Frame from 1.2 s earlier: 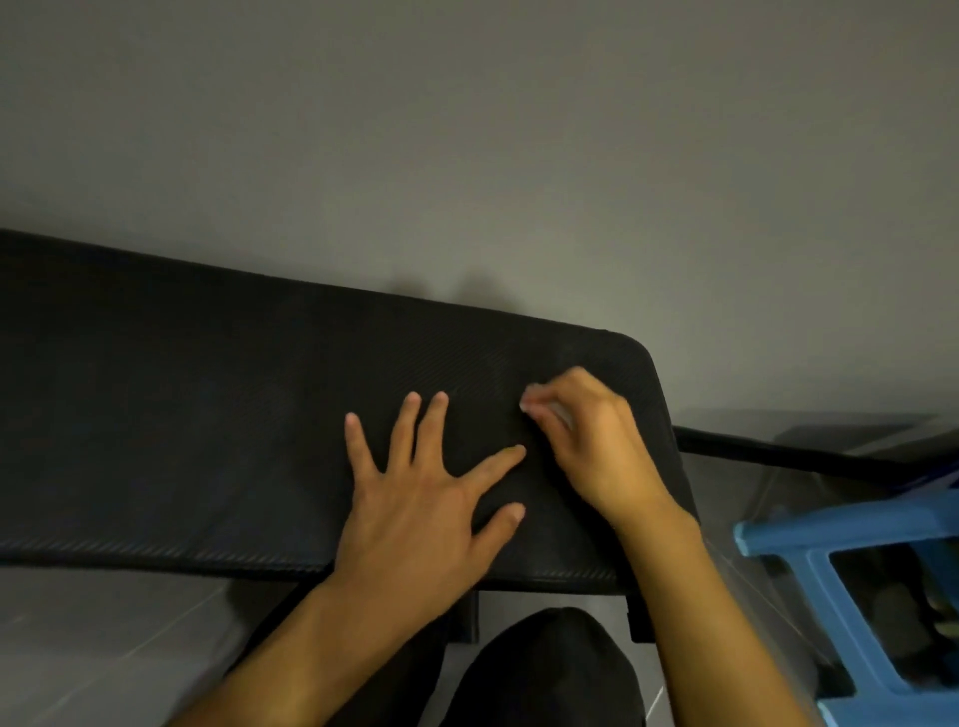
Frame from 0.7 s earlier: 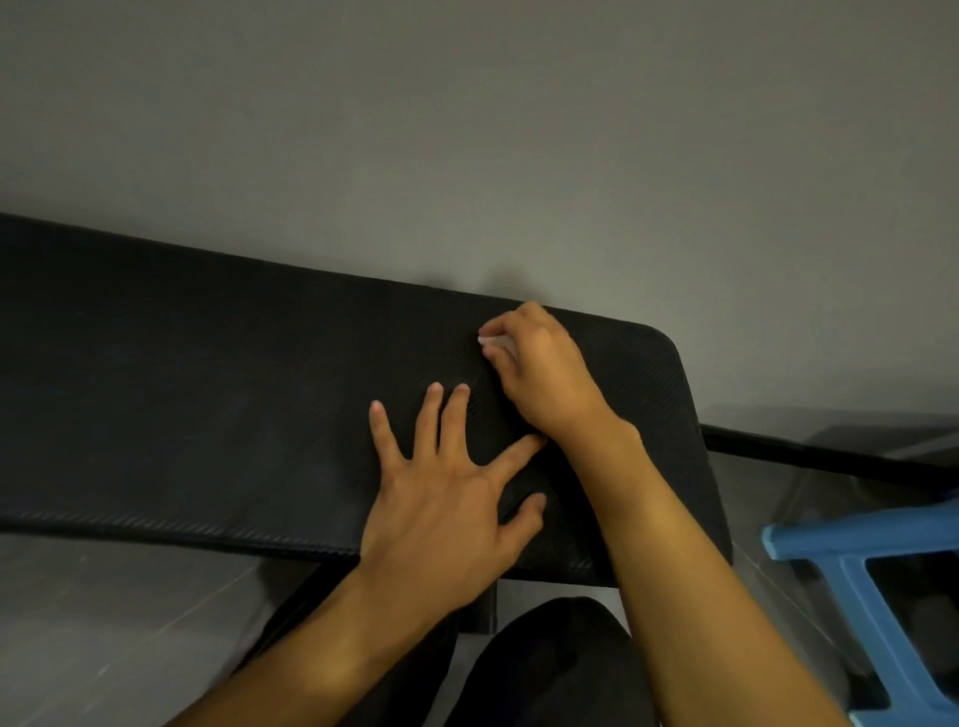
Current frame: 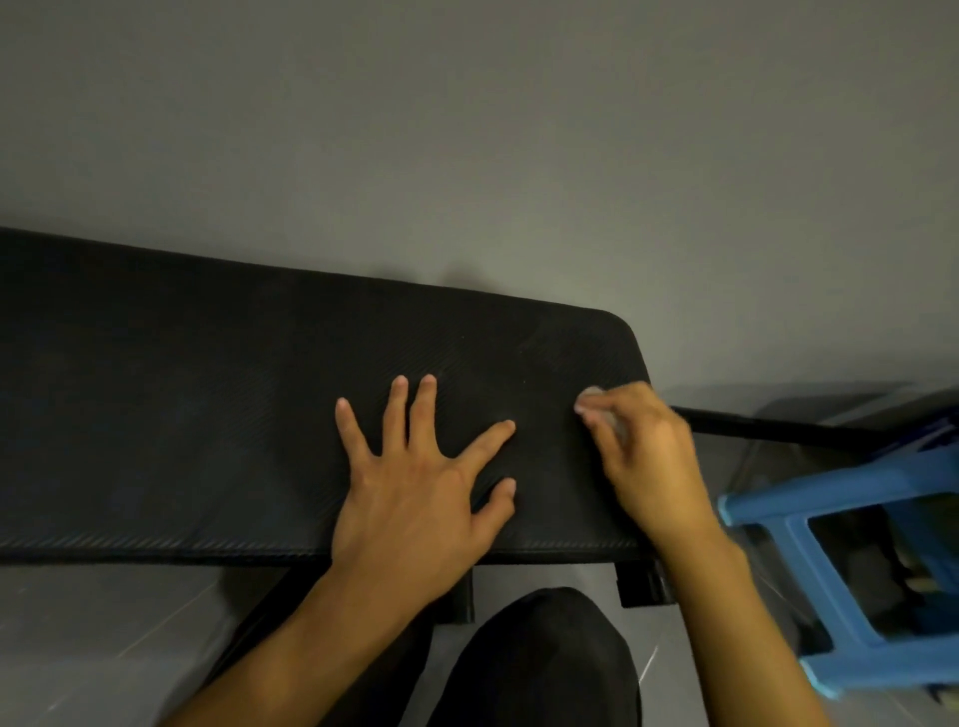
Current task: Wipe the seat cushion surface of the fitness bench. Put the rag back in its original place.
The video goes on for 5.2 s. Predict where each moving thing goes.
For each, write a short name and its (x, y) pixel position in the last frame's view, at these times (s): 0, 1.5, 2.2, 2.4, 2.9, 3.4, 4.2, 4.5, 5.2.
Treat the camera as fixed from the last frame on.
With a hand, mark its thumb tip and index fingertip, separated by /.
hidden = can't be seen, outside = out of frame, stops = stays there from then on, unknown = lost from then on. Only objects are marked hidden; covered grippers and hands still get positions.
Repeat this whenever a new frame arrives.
small beige rag: (599, 408) (483, 346) (537, 326) (535, 360) (517, 411) (507, 356) (519, 347) (536, 334) (523, 338)
left hand: (511, 476)/(503, 414) (505, 478)/(493, 421) (502, 472)/(496, 411) (501, 470)/(494, 409) (503, 476)/(480, 404) (493, 473)/(471, 408) (494, 465)/(477, 404) (492, 467)/(476, 408) (460, 426)/(471, 407)
right hand: (586, 412)/(579, 401) (468, 354)/(460, 346) (523, 324)/(516, 320) (520, 365)/(512, 355) (506, 415)/(500, 406) (500, 363)/(488, 356) (507, 346)/(499, 334) (520, 331)/(516, 311) (545, 354)/(554, 288)

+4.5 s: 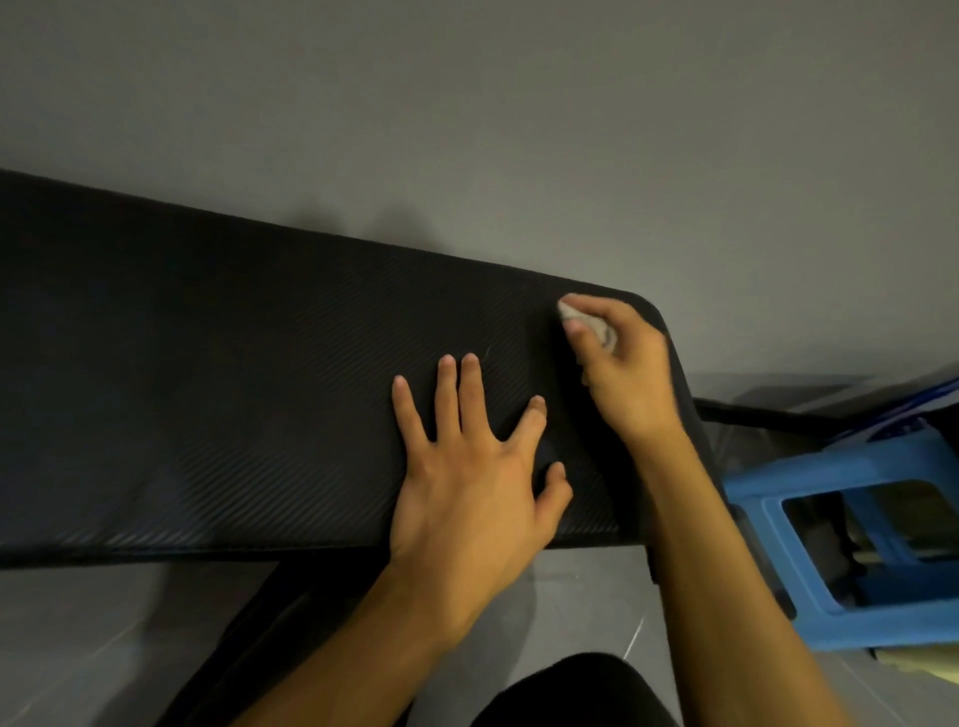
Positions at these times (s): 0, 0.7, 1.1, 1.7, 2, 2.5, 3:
small beige rag: (589, 325) (610, 334) hidden hidden hidden hidden hidden
left hand: (551, 464)/(525, 400) (521, 422)/(525, 400) unknown
right hand: (573, 321)/(567, 300) (637, 352)/(640, 281) unknown

